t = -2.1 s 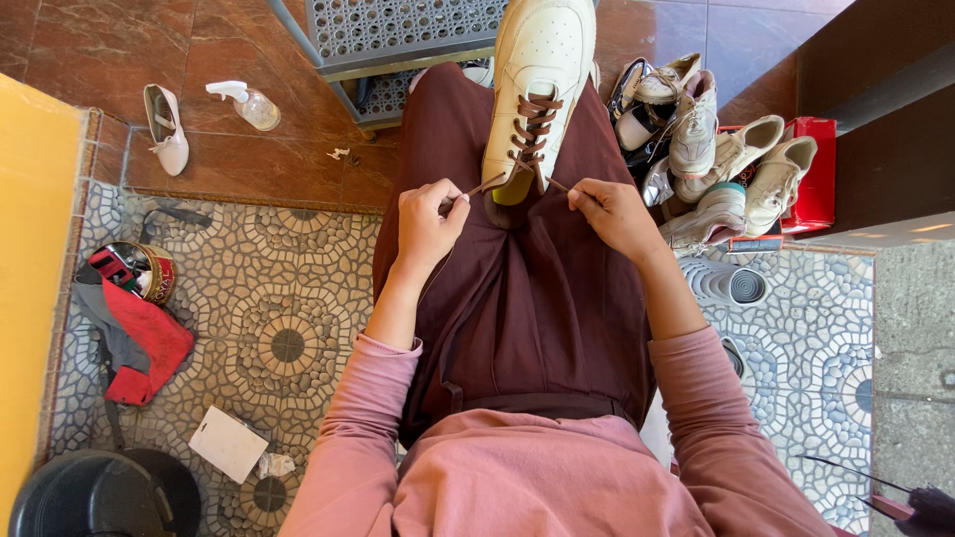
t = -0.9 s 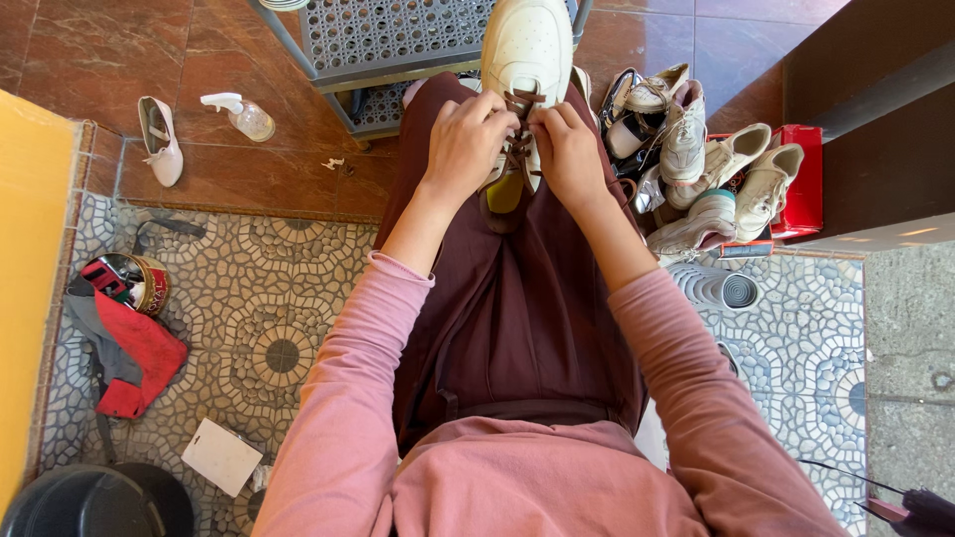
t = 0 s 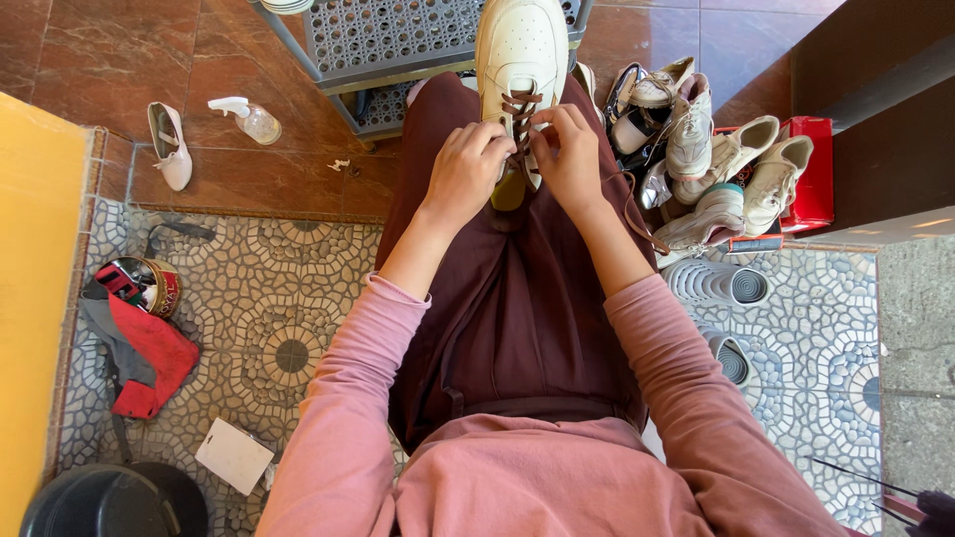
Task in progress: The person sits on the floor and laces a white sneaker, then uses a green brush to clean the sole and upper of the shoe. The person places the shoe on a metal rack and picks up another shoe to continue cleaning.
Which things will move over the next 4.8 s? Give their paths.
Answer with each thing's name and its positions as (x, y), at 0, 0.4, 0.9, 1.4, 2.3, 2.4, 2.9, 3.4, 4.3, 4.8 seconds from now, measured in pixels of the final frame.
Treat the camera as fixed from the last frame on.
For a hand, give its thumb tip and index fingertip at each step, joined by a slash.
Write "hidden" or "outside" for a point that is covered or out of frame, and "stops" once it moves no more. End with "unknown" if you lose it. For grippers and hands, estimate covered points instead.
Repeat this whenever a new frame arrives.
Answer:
left hand: (502, 154)/(509, 147) (501, 149)/(507, 144) (507, 140)/(507, 133) (501, 137)/(502, 131) (511, 111)/(517, 106) (512, 111)/(517, 104) (502, 119)/(503, 117) (496, 104)/(501, 91) (505, 126)/(510, 120) (496, 135)/(497, 128)
right hand: (531, 134)/(535, 122) (528, 136)/(531, 129) (536, 144)/(543, 140) (531, 116)/(522, 97) (543, 118)/(544, 111) (541, 118)/(543, 110) (541, 113)/(543, 109) (532, 119)/(535, 108) (548, 125)/(544, 116) (531, 143)/(534, 134)

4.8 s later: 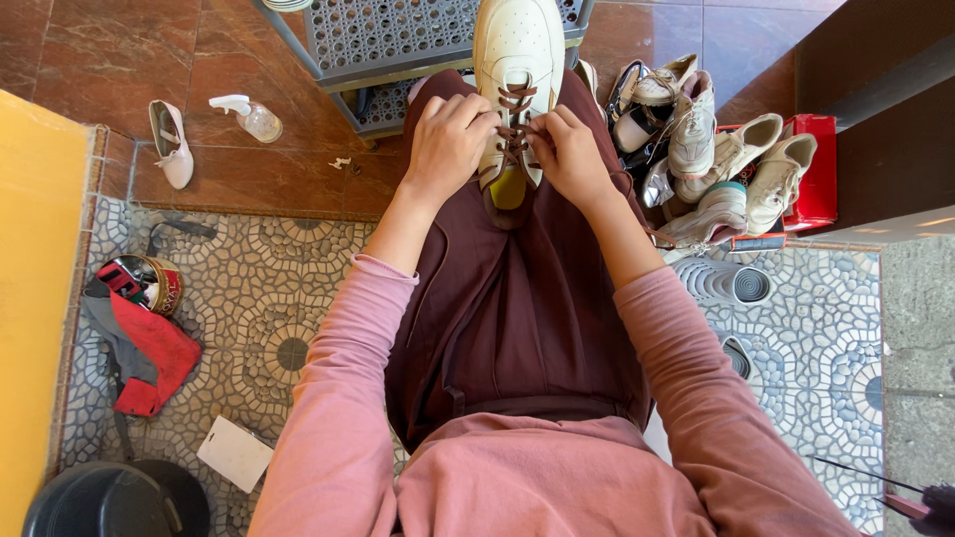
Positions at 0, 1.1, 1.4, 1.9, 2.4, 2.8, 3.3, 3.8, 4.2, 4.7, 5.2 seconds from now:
left hand: (495, 130)/(496, 123) (495, 136)/(494, 133) (499, 181)/(496, 170) (498, 145)/(500, 131) (497, 142)/(501, 138) (491, 176)/(492, 172) (500, 172)/(486, 160) (461, 202)/(454, 207) (456, 206)/(453, 212) (543, 259)/(548, 243) (535, 241)/(535, 181)
right hand: (530, 138)/(533, 128) (527, 139)/(525, 133) (535, 170)/(542, 167) (536, 150)/(545, 146) (526, 149)/(524, 136) (526, 180)/(530, 173) (537, 166)/(546, 154) (574, 195)/(581, 195) (612, 200)/(603, 215) (528, 260)/(511, 227) (533, 233)/(514, 213)

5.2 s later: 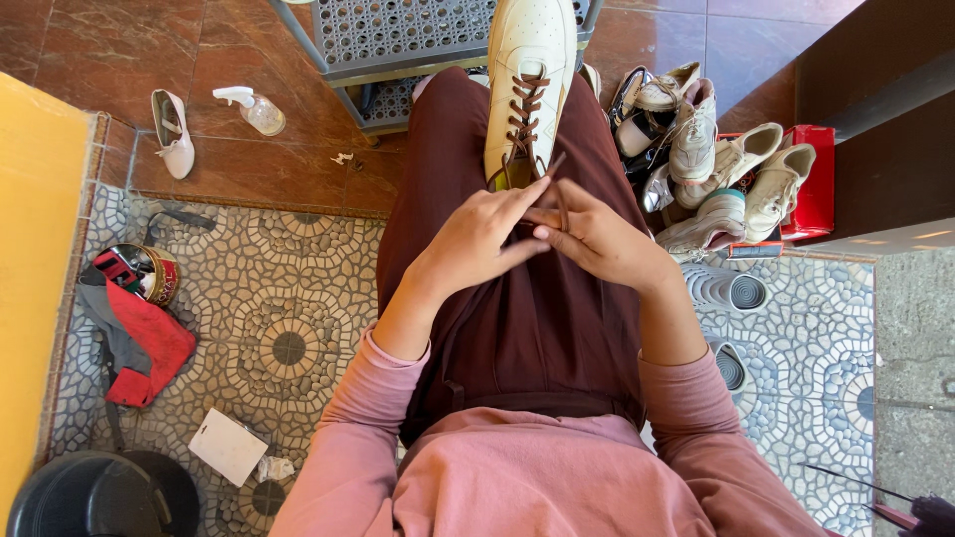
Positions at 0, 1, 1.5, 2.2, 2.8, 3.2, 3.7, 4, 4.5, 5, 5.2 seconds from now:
left hand: (543, 240)/(545, 181) (539, 206)/(516, 198) (542, 207)/(514, 199) (502, 194)/(481, 194) (508, 168)/(506, 127) (512, 150)/(504, 142) (512, 189)/(498, 194) (474, 147)/(464, 150) (477, 164)/(476, 171) (520, 132)/(533, 119) (525, 138)/(536, 124)
right hand: (542, 232)/(523, 212) (560, 219)/(573, 203) (590, 201)/(578, 184) (617, 182)/(617, 176) (549, 171)/(557, 155) (543, 164)/(550, 174) (547, 189)/(562, 197) (570, 158)/(580, 177) (589, 133)/(571, 140) (537, 111)/(530, 108) (536, 125)/(528, 106)

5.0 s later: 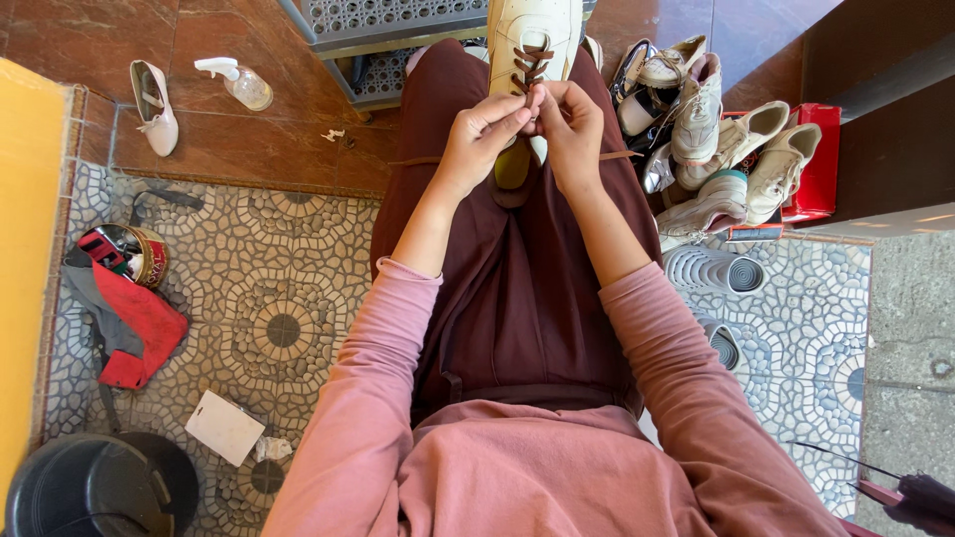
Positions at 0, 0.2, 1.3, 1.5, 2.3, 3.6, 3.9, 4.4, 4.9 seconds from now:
left hand: (522, 116)/(536, 102) (527, 121)/(539, 107) (535, 105)/(520, 107) (533, 102)/(516, 106) (476, 139)/(482, 131) (457, 71)/(448, 76) (464, 53)/(450, 61) (496, 167)/(491, 123) (504, 166)/(487, 120)
right hand: (540, 93)/(532, 90) (538, 108)/(531, 88) (532, 136)/(549, 103) (535, 122)/(545, 115) (580, 165)/(585, 162) (564, 175)/(577, 176) (563, 176)/(577, 175) (506, 223)/(510, 198) (514, 206)/(514, 190)

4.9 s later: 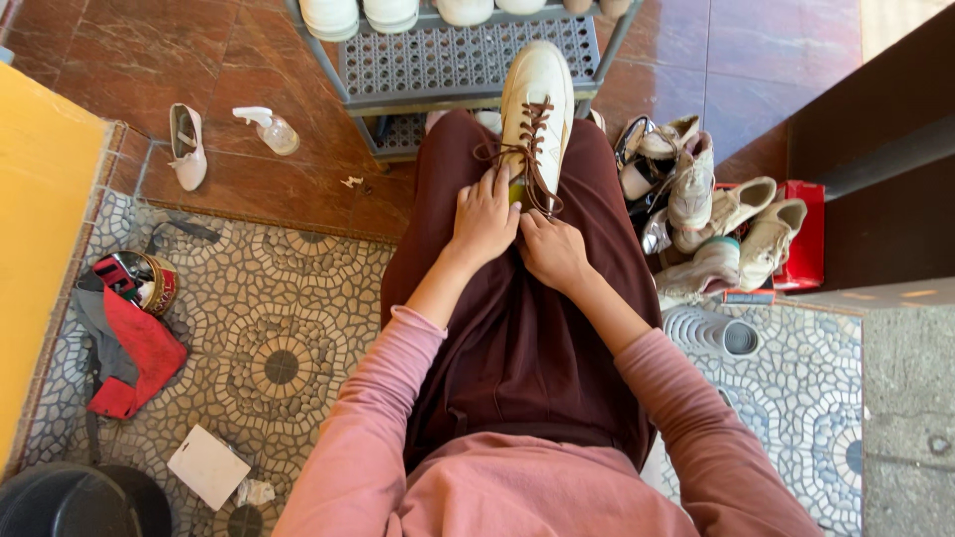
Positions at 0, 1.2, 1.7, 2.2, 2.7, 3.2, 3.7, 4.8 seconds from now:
white sneaker with brown laces: (536, 127) outside outside outside outside outside outside hidden
left hand: (516, 206)/(504, 163) (404, 9)/outside outside outside outside outside outside (451, 53)/(459, 58)
right hand: (524, 243)/(525, 228) (436, 25)/outside outside outside outside outside outside (455, 103)/(462, 73)

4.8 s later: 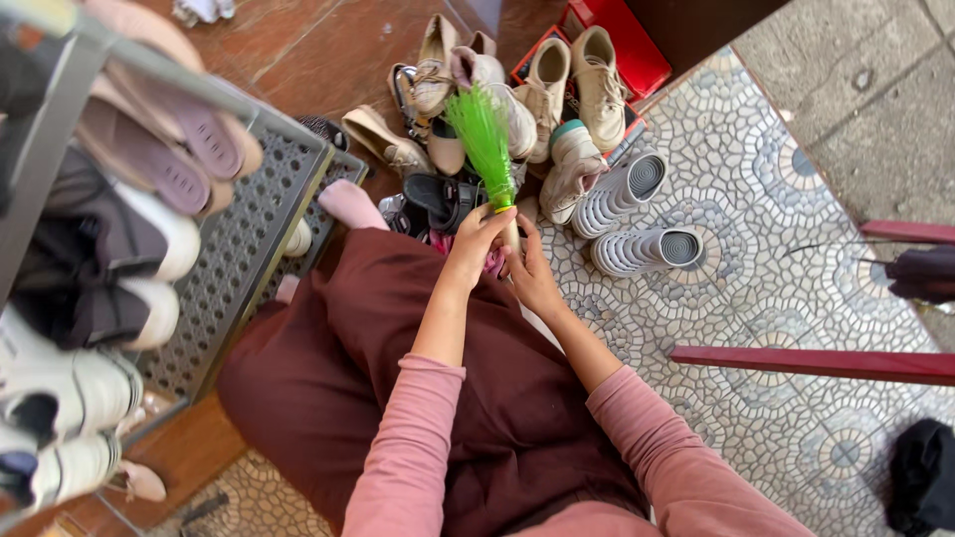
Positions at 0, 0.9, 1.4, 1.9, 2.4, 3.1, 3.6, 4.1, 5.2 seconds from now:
green brush with wooden handle: (492, 167) (494, 341) (502, 373) (492, 394) (552, 450) (622, 505) (629, 402) (717, 389) (672, 445)
beige sneaker with cream laces: (543, 92) (543, 92) (526, 265) (566, 353) (563, 525) (591, 471) (586, 403) (588, 396) (606, 362)
left hand: (505, 210)/(511, 207) (512, 358)/(507, 354) (529, 396)/(524, 390) (514, 409)/(511, 406) (534, 475)/(538, 430) (546, 440)/(557, 414) (558, 383)/(548, 353) (574, 369)/(557, 331) (555, 355)/(557, 310)
right hand: (505, 249)/(513, 219) (512, 289)/(514, 266) (518, 291)/(519, 287) (567, 365)/(568, 359) (551, 434)/(564, 417) (577, 388)/(586, 374) (590, 391)/(590, 367) (677, 334)/(693, 331) (689, 376)/(702, 363)

